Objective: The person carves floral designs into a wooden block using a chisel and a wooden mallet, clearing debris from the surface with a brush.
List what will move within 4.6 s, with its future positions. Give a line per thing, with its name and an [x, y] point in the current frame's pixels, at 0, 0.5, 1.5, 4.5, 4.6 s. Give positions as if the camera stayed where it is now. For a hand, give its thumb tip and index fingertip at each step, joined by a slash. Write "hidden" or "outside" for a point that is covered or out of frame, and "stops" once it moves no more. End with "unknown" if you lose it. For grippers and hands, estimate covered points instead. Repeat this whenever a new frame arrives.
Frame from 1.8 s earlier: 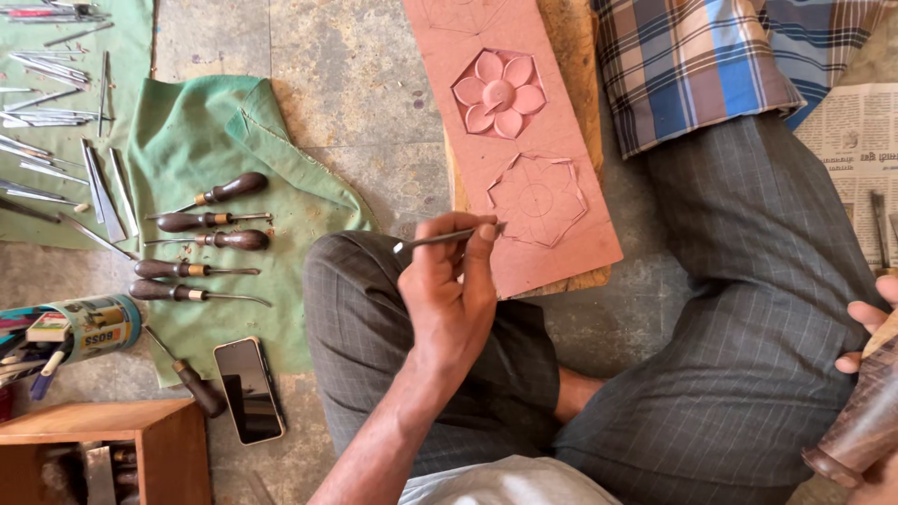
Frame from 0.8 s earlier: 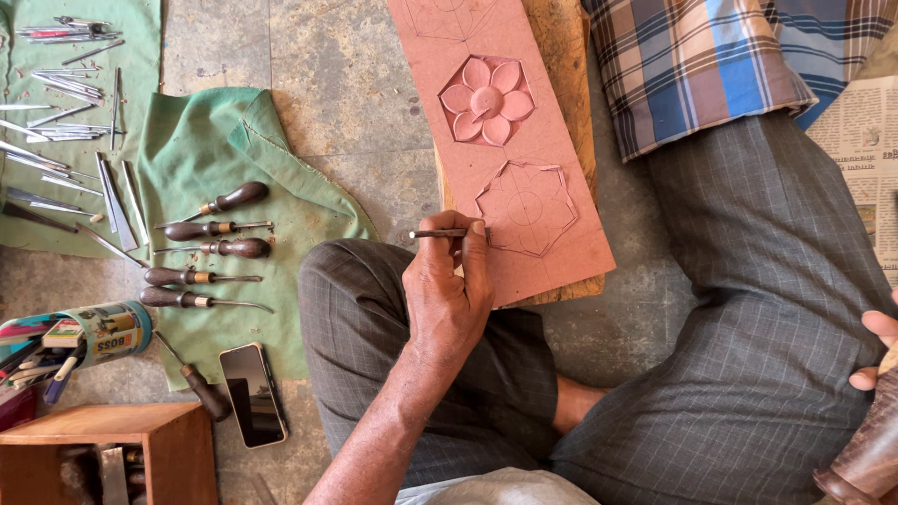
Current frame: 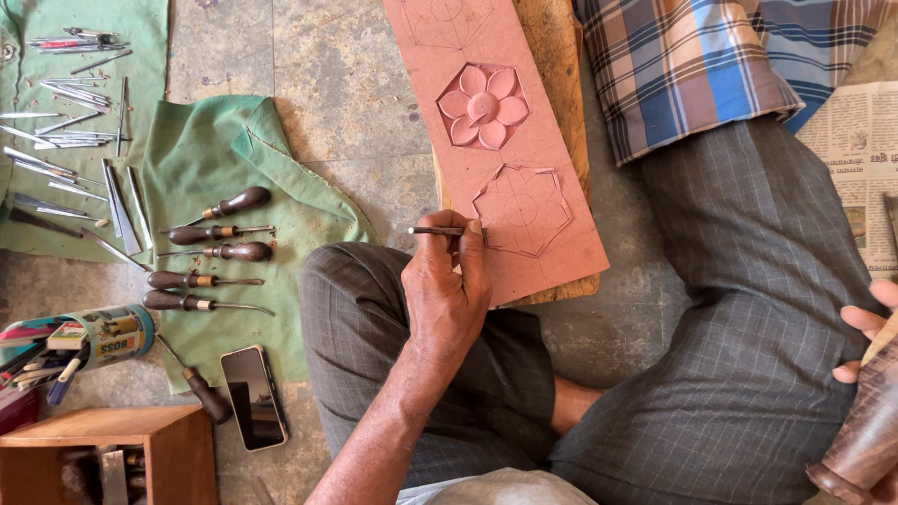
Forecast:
two-tone wooden mallet: [873, 418] [873, 407] [863, 385] hidden hidden
left hand: [476, 226]/[461, 223] [477, 226]/[462, 223] [478, 223]/[468, 224] [170, 188]/[158, 207] [178, 169]/[161, 185]
right hand: outside/[876, 296] outside/[873, 296] outside/[848, 298] unknown

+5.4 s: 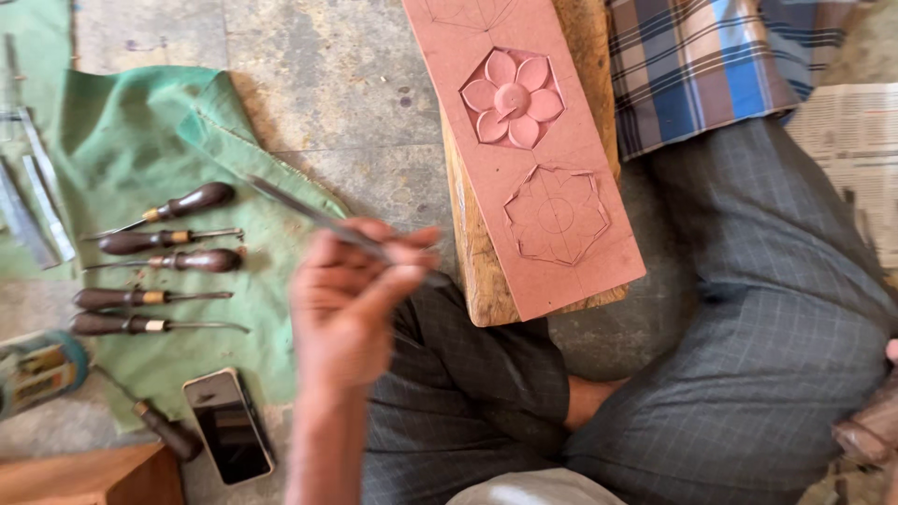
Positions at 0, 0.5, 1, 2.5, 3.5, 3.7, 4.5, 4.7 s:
long flat steel chisel: [347, 233] [496, 245] [515, 252] hidden hidden hidden hidden hidden
two-tone wooden mallet: [876, 425] [825, 428] [828, 434] [737, 200] [751, 185] [736, 143] [777, 187] [764, 183]
left hand: [398, 262]/[367, 229] [496, 241]/[473, 222] [502, 242]/[480, 228] [495, 230]/[479, 219] [497, 224]/[481, 216] [494, 220]/[481, 217] [496, 211]/[481, 209] [488, 212]/[476, 215]
right hand: outside/[884, 312] [844, 359]/[829, 299] [835, 357]/[832, 292] [741, 214]/[808, 168] [765, 219]/[852, 146] [767, 216]/[854, 141] [786, 211]/[882, 141] [777, 226]/outside

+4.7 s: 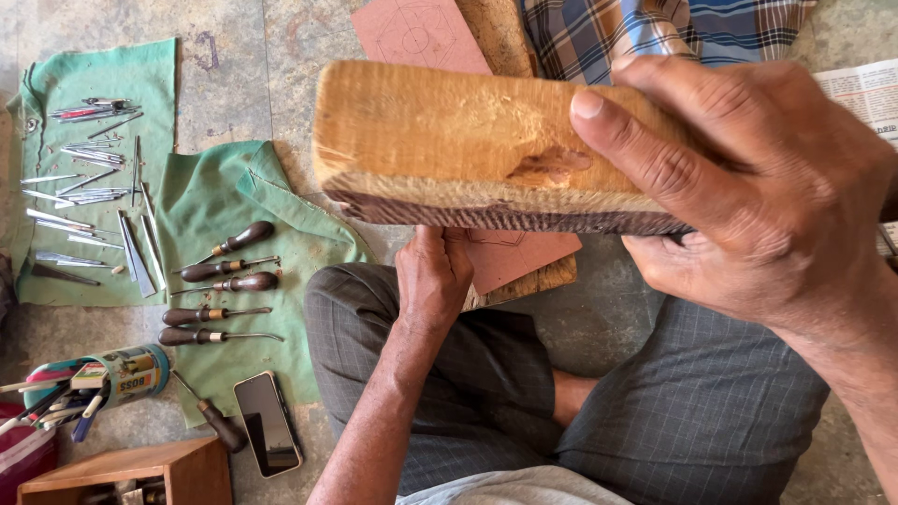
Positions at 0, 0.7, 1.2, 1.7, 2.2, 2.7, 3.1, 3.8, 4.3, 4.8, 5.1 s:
long flat steel chisel: hidden [450, 206] [445, 186] [439, 163] [463, 174] [478, 179] [514, 212] [471, 187] stops
two-tone wooden mallet: [561, 154] [562, 98] [652, 133] [711, 159] [708, 157] [681, 71] [565, 137] [652, 79] [578, 152] [591, 111] [558, 165]
left hand: [456, 225]/[445, 228] [467, 217]/[456, 206] [473, 207]/[463, 195] [458, 192]/[452, 172] [466, 207]/[467, 156] [471, 210]/[474, 196] [479, 216]/[490, 205] [474, 216]/[471, 198] [468, 225]/[492, 207] [467, 216]/[469, 196] [469, 227]/[495, 202]
right hand: [614, 191]/[587, 114] [617, 192]/[640, 83] [676, 200]/[705, 99] [723, 258]/[776, 139] [718, 270]/[787, 133] [664, 232]/[700, 99] [625, 189]/[582, 103] [688, 212]/[683, 138] [622, 197]/[596, 118] [624, 206]/[613, 102] [612, 185]/[567, 134]

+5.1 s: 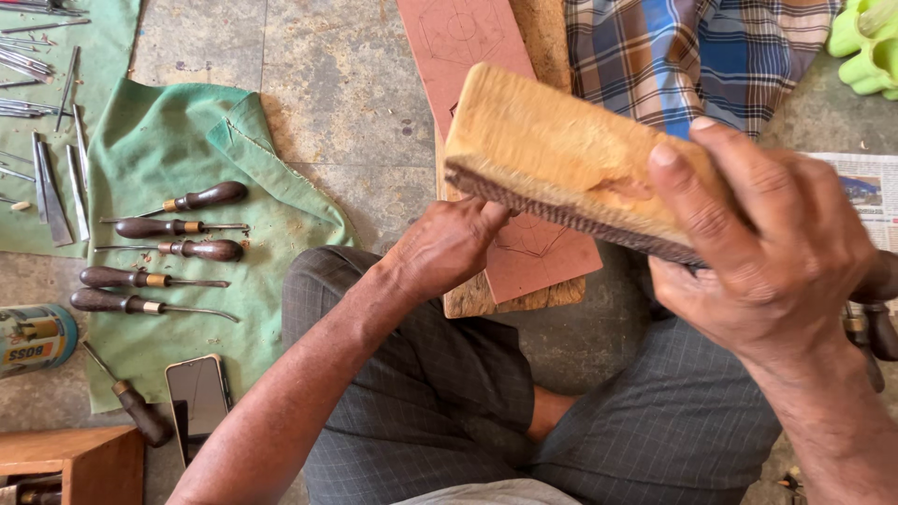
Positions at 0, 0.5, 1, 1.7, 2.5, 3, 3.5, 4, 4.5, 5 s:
long flat steel chisel: [491, 187] [491, 190] [492, 193] [427, 178] [453, 194] [458, 199] [453, 205] [449, 211] hidden hidden
two-tone wooden mallet: [624, 180] [671, 156] [706, 135] [704, 236] [698, 255] [664, 207] [582, 205] [635, 186] [567, 190] [629, 190]
left hand: [474, 221]/[508, 200] [492, 211]/[488, 197] [485, 219]/[487, 200] [463, 199]/[461, 185] [464, 220]/[463, 197] [469, 226]/[456, 177] [455, 247]/[474, 220] [470, 226]/[461, 208] [468, 234]/[473, 217] [470, 222]/[461, 198]
right hand: [656, 208]/[669, 154] [683, 235]/[759, 146] [693, 255]/[834, 106] [668, 328]/[696, 244] [671, 325]/[696, 249] [657, 304]/[707, 197] [616, 223]/[606, 183] [655, 243]/[715, 166] [613, 221]/[637, 177] [642, 244]/[697, 173]

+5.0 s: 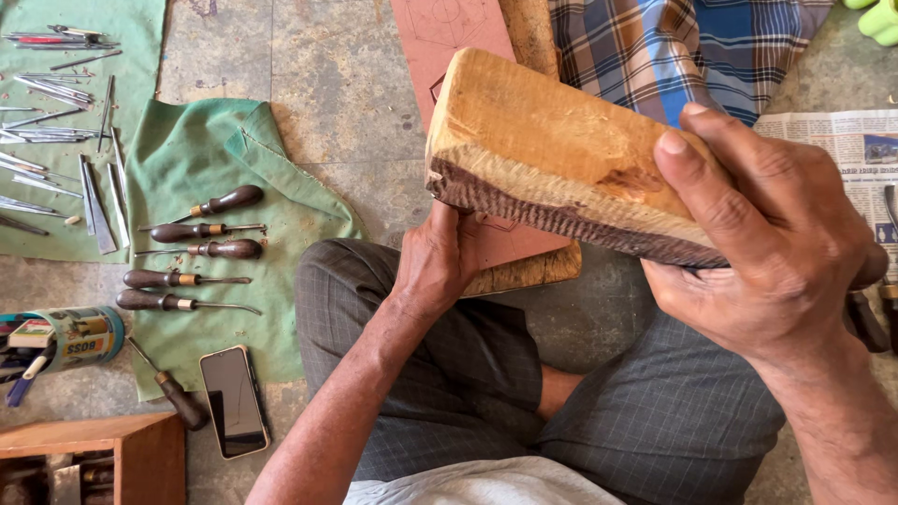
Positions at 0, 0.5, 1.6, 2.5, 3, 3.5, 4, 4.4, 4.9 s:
long flat steel chisel: hidden hidden [470, 198] [411, 178] [431, 164] [356, 227] [399, 242] stops
two-tone wooden mallet: [610, 171] [556, 130] [639, 113] [568, 213] [530, 285] [686, 289] [778, 316] [760, 299] [641, 215]
pink board with carved flowers: [449, 56] [449, 56] [449, 56] [449, 56] [530, 125] [532, 137] stops
left hand: [474, 217]/[463, 195] [481, 226]/[476, 213] [483, 211]/[473, 200] [408, 158]/[422, 174] [434, 147]/[449, 172] [379, 220]/[376, 220] [433, 237]/[411, 229] [438, 240]/[419, 235] [437, 235]/[420, 229]
right hand: [636, 226]/[667, 147] [602, 191]/[604, 146] [642, 194]/[675, 118] [570, 283]/[568, 212] [541, 349]/[522, 277] [679, 370]/[667, 270] [777, 370]/[767, 293] [749, 355]/[744, 280] [651, 314]/[680, 207]

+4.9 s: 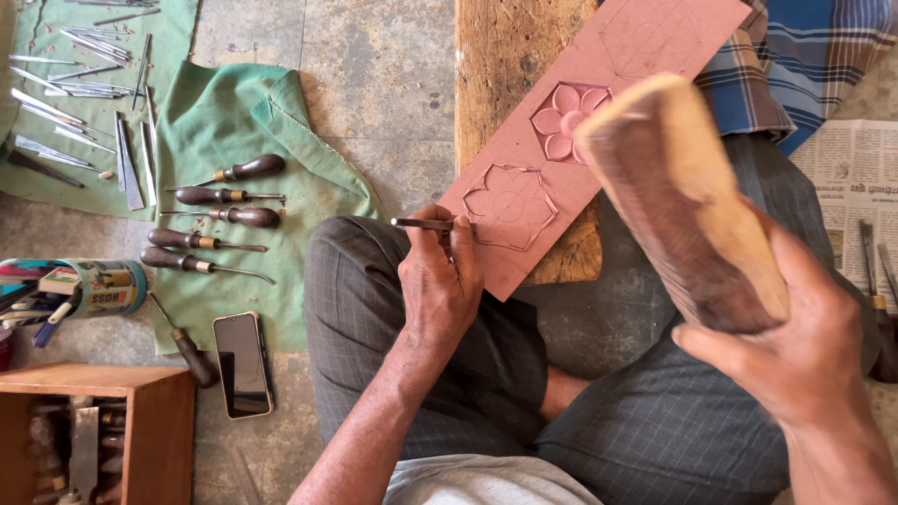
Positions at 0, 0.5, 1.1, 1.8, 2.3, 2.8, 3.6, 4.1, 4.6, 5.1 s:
long flat steel chisel: [429, 224] [434, 219] [440, 213] [444, 214] [447, 214] [456, 209] [458, 202] [447, 198] [434, 193] [464, 206]
two-tone wooden mallet: [688, 217] [493, 178] [596, 172] [567, 172] [593, 162] [597, 110] [614, 141] [605, 163] [762, 300] [870, 395]
left hand: [463, 221]/[446, 213] [478, 227]/[465, 221] [470, 221]/[454, 202] [479, 221]/[470, 227] [474, 217]/[462, 206] [479, 214]/[468, 206] [481, 211]/[469, 201] [487, 216]/[482, 215] [463, 207]/[445, 190] [479, 228]/[475, 208]
right hand: [687, 326]/[735, 211] [600, 195]/[551, 160] [652, 210]/[627, 144] [619, 179]/[571, 136] [645, 209]/[642, 136] [643, 193]/[663, 126] [659, 194]/[670, 120] [657, 174]/[626, 125] unknown

